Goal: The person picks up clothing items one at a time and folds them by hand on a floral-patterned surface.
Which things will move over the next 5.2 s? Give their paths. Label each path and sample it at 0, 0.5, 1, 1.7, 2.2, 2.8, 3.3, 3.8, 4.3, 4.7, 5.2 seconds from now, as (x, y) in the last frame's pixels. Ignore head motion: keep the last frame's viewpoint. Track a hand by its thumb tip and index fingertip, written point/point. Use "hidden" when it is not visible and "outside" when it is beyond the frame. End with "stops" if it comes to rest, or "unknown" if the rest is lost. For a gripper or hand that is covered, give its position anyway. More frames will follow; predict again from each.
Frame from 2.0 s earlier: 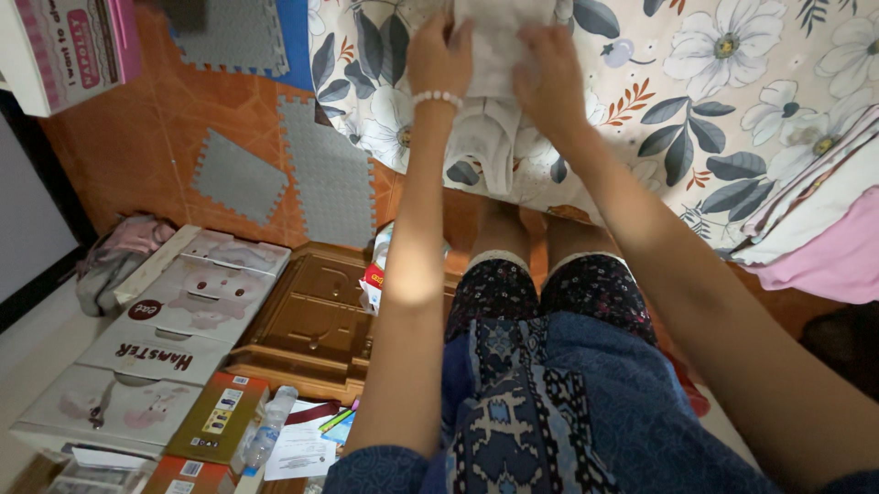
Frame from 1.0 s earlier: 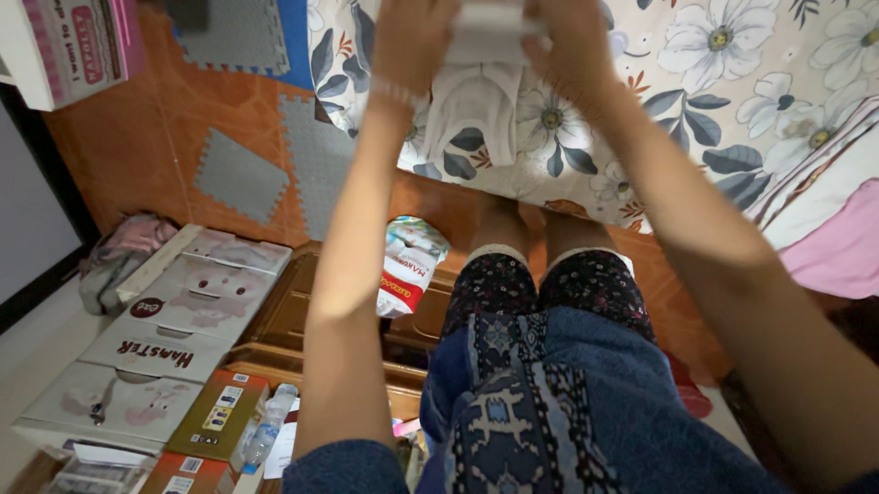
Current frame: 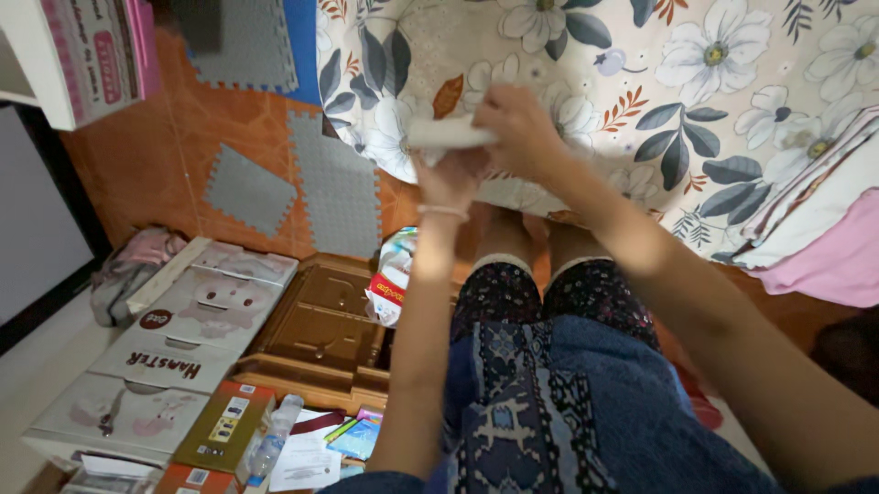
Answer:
white tank top: (450, 134) (464, 27) (479, 31) (567, 26) stops
pink tank top: (835, 261) (835, 261) (835, 261) (823, 226) outside outside outside outside (747, 113) (733, 117) (753, 116)
left hand: (410, 137)/(459, 116) (446, 27)/outside (508, 63)/(486, 7) (830, 225)/(844, 224) outside outside outside outside (601, 140)/(627, 127) (599, 143)/(612, 129) (603, 95)/(618, 67)
right hand: (487, 134)/(482, 126) (491, 123)/(476, 104) (705, 198)/(716, 180) (770, 268)/(778, 267) (783, 266)/(782, 268) outside (869, 237)/outside outside (731, 192)/(733, 183) (725, 198)/(720, 193) (749, 167)/(742, 159)

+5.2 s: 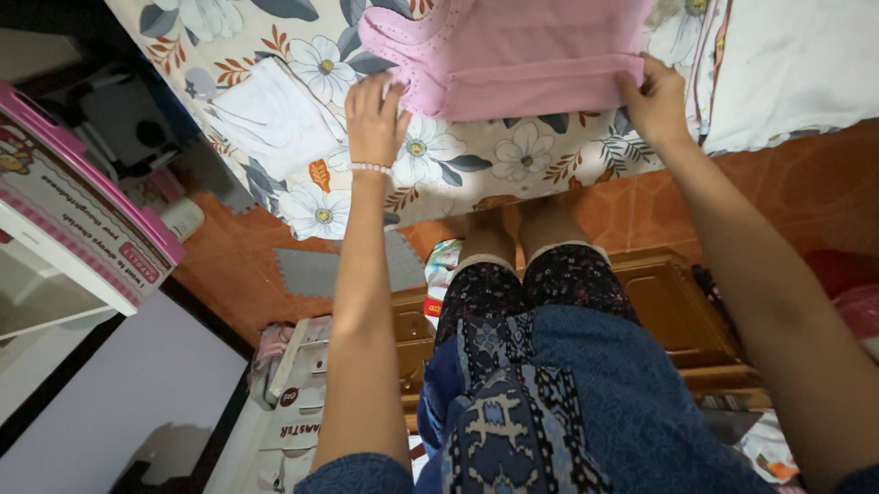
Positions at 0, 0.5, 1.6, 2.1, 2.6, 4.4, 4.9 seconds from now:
pink tank top: (522, 58) (517, 59) (526, 53) (521, 55) (522, 49) (524, 25) (521, 24)
left hand: (413, 107)/(401, 82) (380, 133)/(364, 125) (465, 33)/outside outside outside outside outside
right hand: (620, 74)/(612, 68) (619, 77)/(612, 76) (627, 33)/(627, 14) (627, 10)/outside unknown

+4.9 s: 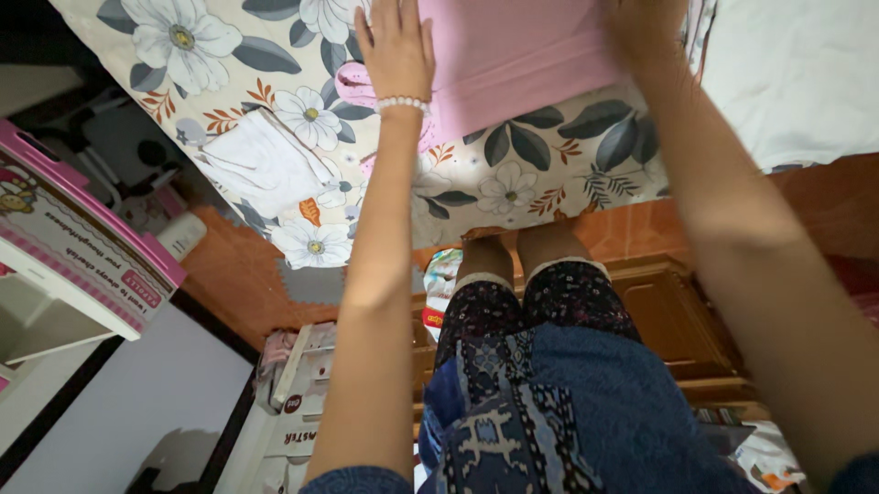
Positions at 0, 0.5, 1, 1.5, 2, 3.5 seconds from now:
pink tank top: (505, 62) (503, 74) (505, 75) (480, 71) (445, 89) (482, 74)
left hand: (432, 19)/outside (413, 62)/(410, 54) (452, 105)/(456, 70) (538, 69)/(534, 14) (502, 68)/(486, 46) (461, 62)/(471, 54)

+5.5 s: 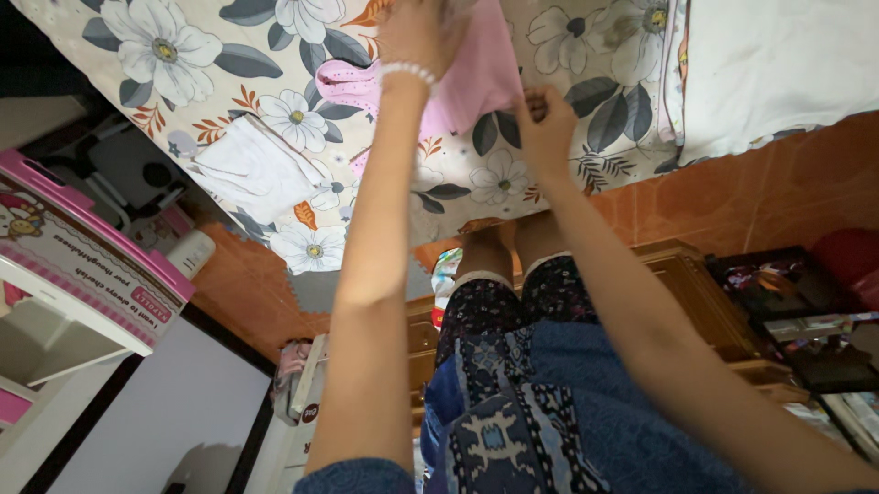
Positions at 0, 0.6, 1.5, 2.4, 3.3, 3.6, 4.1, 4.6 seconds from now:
pink tank top: (464, 71) (448, 71) (418, 79) (364, 95) (255, 165) (237, 180) (275, 148) (270, 170)
right hand: (518, 95)/(524, 98) (470, 127)/(466, 105) (484, 79)/(491, 63) (376, 80)/(383, 62) (286, 154)/(291, 130) (284, 154)/(270, 114) (556, 129)/(564, 104) (786, 107)/(808, 102)

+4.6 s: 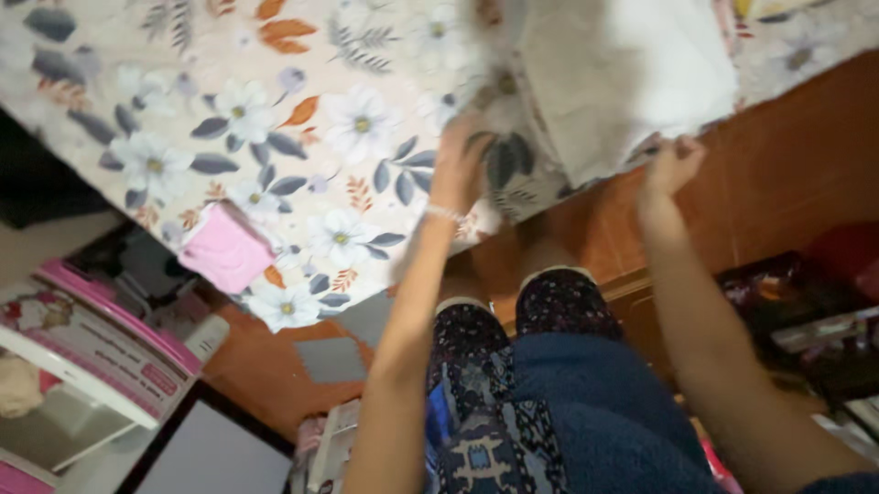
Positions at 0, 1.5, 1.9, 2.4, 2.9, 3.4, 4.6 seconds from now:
cream tank top: (625, 80) (538, 296) (468, 304) (398, 146) (377, 176) stops
left hand: (473, 157)/(483, 134) (425, 331)/(431, 319) (361, 312)/(359, 300) (306, 134)/(298, 142) (299, 187)/(292, 181) (297, 195)/(293, 185) (329, 254)/(326, 240)
right hand: (664, 140)/(680, 134) (752, 371)/(749, 357) (618, 234)/(622, 227) (445, 24)/(466, 35) (459, 91)/(456, 85) (461, 131)/(450, 128) (482, 165)/(473, 159)

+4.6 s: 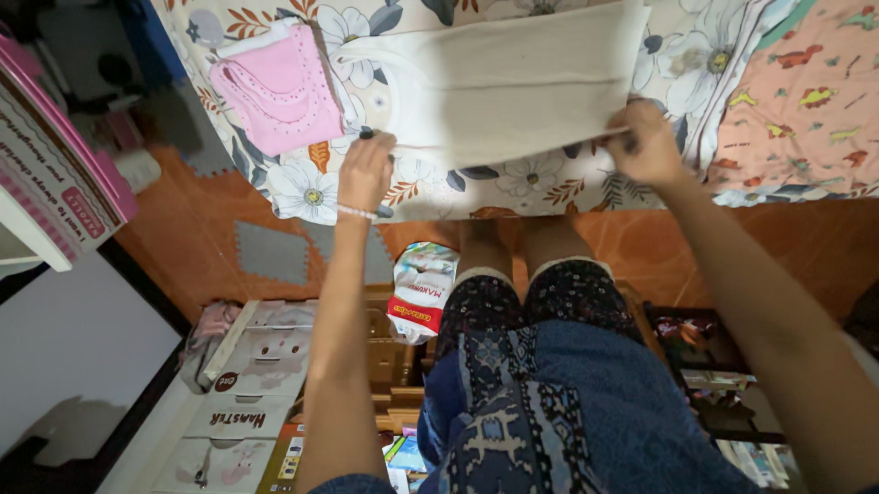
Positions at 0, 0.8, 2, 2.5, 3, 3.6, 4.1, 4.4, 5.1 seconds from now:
cream tank top: (501, 89) (497, 68) (515, 71) (516, 87) (516, 87) (512, 72) (511, 66) (497, 67) (480, 57)
left hand: (387, 159)/(393, 140) (455, 96)/(449, 90) (427, 7)/outside (434, 79)/(438, 65) (450, 124)/(447, 97) (433, 128)/(428, 121) (434, 97)/(435, 80) (548, 99)/(548, 52) (503, 50)/(498, 34)
right hand: (616, 136)/(613, 125) (623, 89)/(609, 90) unknown

